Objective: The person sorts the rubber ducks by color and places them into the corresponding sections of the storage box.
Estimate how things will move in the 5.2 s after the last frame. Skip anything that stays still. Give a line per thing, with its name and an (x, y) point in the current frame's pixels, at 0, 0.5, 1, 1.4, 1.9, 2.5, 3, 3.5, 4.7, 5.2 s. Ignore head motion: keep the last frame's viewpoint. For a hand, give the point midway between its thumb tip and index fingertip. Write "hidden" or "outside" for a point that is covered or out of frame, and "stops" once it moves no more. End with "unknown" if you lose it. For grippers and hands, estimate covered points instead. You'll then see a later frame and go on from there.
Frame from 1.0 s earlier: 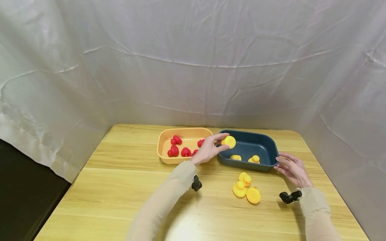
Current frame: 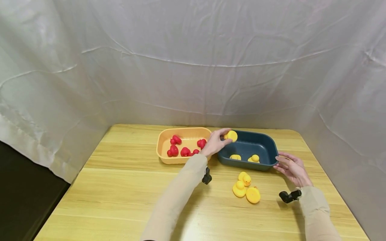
yellow rubber duck: (232, 137) (228, 147) (228, 151) stops
left hand: (233, 135) (233, 135) (232, 137) (235, 142) (235, 153) (237, 166) (240, 177) (241, 181) stops

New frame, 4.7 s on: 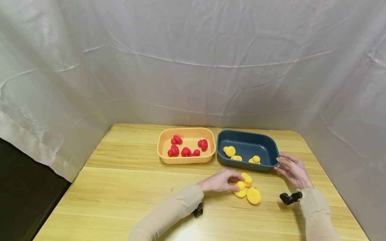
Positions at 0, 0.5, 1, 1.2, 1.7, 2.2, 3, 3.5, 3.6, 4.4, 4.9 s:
yellow rubber duck: (240, 189) (239, 188) (240, 181) (241, 178) (240, 169) (240, 161) (242, 150) (243, 148) (243, 148) (242, 145) (247, 151)
left hand: (244, 186) (243, 184) (242, 178) (243, 175) (241, 166) (242, 159) (244, 149) (245, 146) (245, 145) (244, 142) (243, 141)

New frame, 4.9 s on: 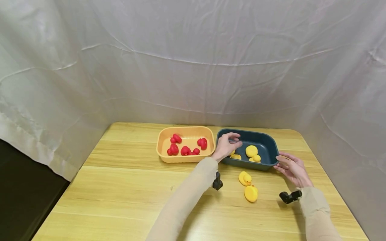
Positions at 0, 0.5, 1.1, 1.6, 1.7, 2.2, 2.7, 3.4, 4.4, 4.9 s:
left hand: (242, 140) (245, 146) (248, 161) (250, 172) (250, 173) (251, 178) (249, 180) (248, 182) (247, 181) (249, 179)

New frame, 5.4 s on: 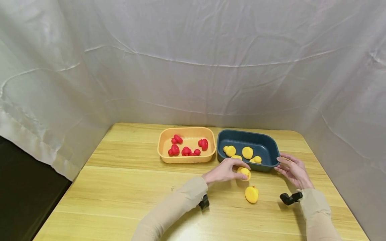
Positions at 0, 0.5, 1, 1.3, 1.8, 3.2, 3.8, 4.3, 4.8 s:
yellow rubber duck: (244, 174) (243, 168) (241, 159) (239, 154) (237, 146) (238, 141) (231, 141) stops
left hand: (250, 174) (249, 167) (245, 157) (243, 151) (240, 143) (236, 135) (241, 140) (246, 152) (250, 168)

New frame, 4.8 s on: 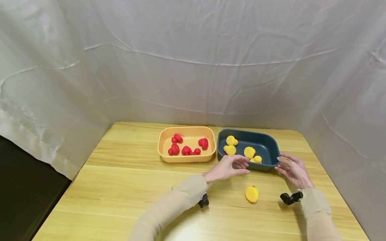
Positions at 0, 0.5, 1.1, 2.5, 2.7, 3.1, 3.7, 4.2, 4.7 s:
yellow rubber duck: (252, 194) (252, 194) (252, 194) (253, 195) (252, 193) (251, 189) (251, 181) (250, 172) (247, 161)
left hand: (250, 168) (254, 182) (257, 190) (255, 192) (256, 191) (255, 189) (253, 179) (252, 169) (248, 158)

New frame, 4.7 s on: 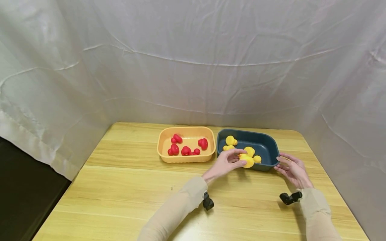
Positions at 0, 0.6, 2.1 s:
yellow rubber duck: (247, 161) (240, 150) (240, 151)
left hand: (247, 158) (242, 148) (240, 139)

